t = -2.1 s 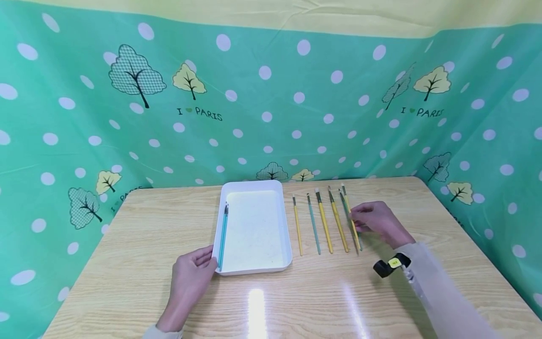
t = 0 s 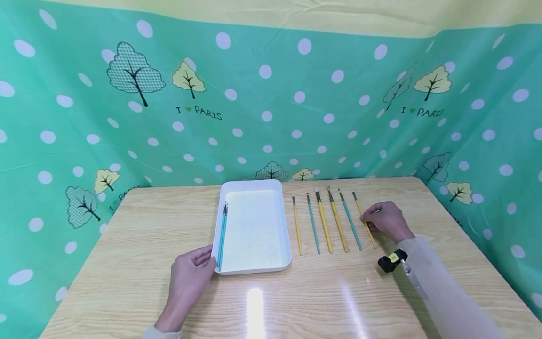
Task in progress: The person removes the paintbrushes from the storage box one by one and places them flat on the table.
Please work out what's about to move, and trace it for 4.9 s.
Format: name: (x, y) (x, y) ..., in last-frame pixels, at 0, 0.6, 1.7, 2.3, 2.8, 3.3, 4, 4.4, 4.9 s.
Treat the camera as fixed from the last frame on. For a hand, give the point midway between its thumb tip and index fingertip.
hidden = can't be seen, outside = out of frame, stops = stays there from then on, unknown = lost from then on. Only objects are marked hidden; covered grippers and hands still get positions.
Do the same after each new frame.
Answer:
right hand: (361, 219) (358, 212) (311, 205) (283, 207) (264, 210) (248, 217) (228, 227) (222, 231) (219, 233)

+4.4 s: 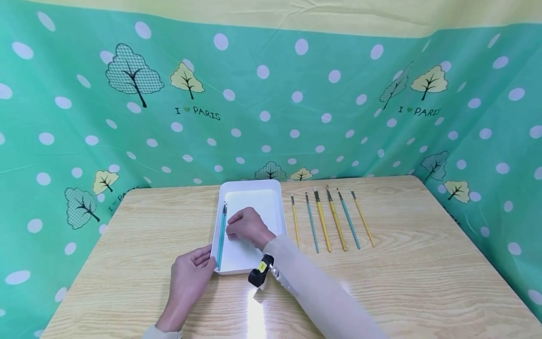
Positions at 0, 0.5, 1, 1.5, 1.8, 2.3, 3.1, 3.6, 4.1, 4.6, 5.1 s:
teal paintbrush with dark tip: (223, 236) (223, 236) (220, 235) (220, 233) (221, 232) (227, 229) (246, 223) (260, 222) (269, 221) (284, 219) (298, 218)
right hand: (221, 231) (218, 233) (214, 238) (214, 241) (215, 239) (222, 235) (241, 227) (255, 223) (265, 222) (280, 219) (294, 218)

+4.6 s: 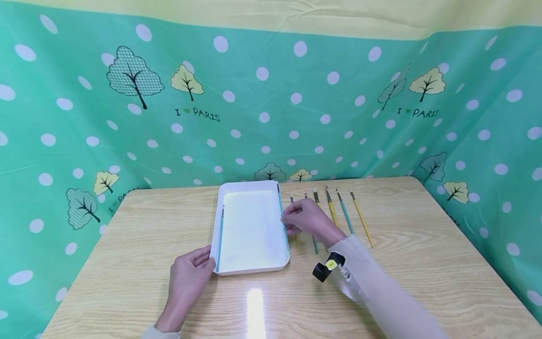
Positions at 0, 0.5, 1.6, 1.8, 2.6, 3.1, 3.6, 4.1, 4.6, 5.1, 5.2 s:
teal paintbrush with dark tip: (283, 219) (296, 219) (328, 221) (335, 220) (357, 217) (367, 216) (374, 217) stops
right hand: (279, 220) (293, 218) (327, 217) (333, 216) (354, 215) (365, 217) (375, 219) (375, 222) (375, 223) (373, 216) (369, 214)

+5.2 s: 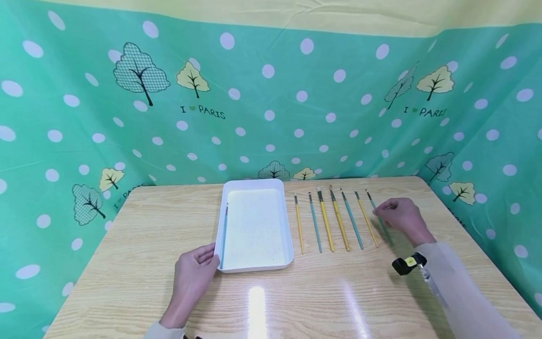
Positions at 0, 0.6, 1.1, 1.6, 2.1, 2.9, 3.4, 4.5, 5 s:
right hand: (374, 213) (343, 208) (315, 206) (289, 208) (265, 215) (235, 227) (222, 233) (218, 235) (217, 236)

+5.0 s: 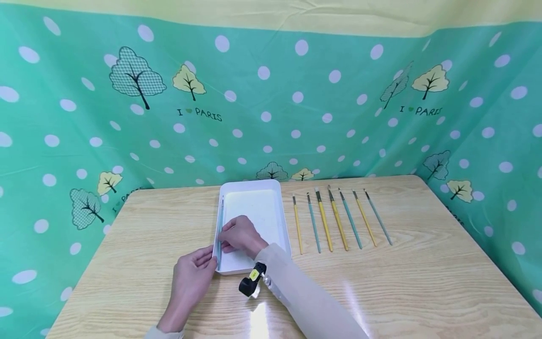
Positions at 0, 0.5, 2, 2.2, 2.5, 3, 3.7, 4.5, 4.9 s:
slim teal paintbrush: (221, 232) (227, 230) (263, 223) (271, 222) (281, 221) (304, 220) (341, 216) (379, 213) (387, 215)
right hand: (216, 238) (222, 231) (259, 220) (266, 218) (277, 216) (301, 213) (338, 210) (376, 207) (386, 211)

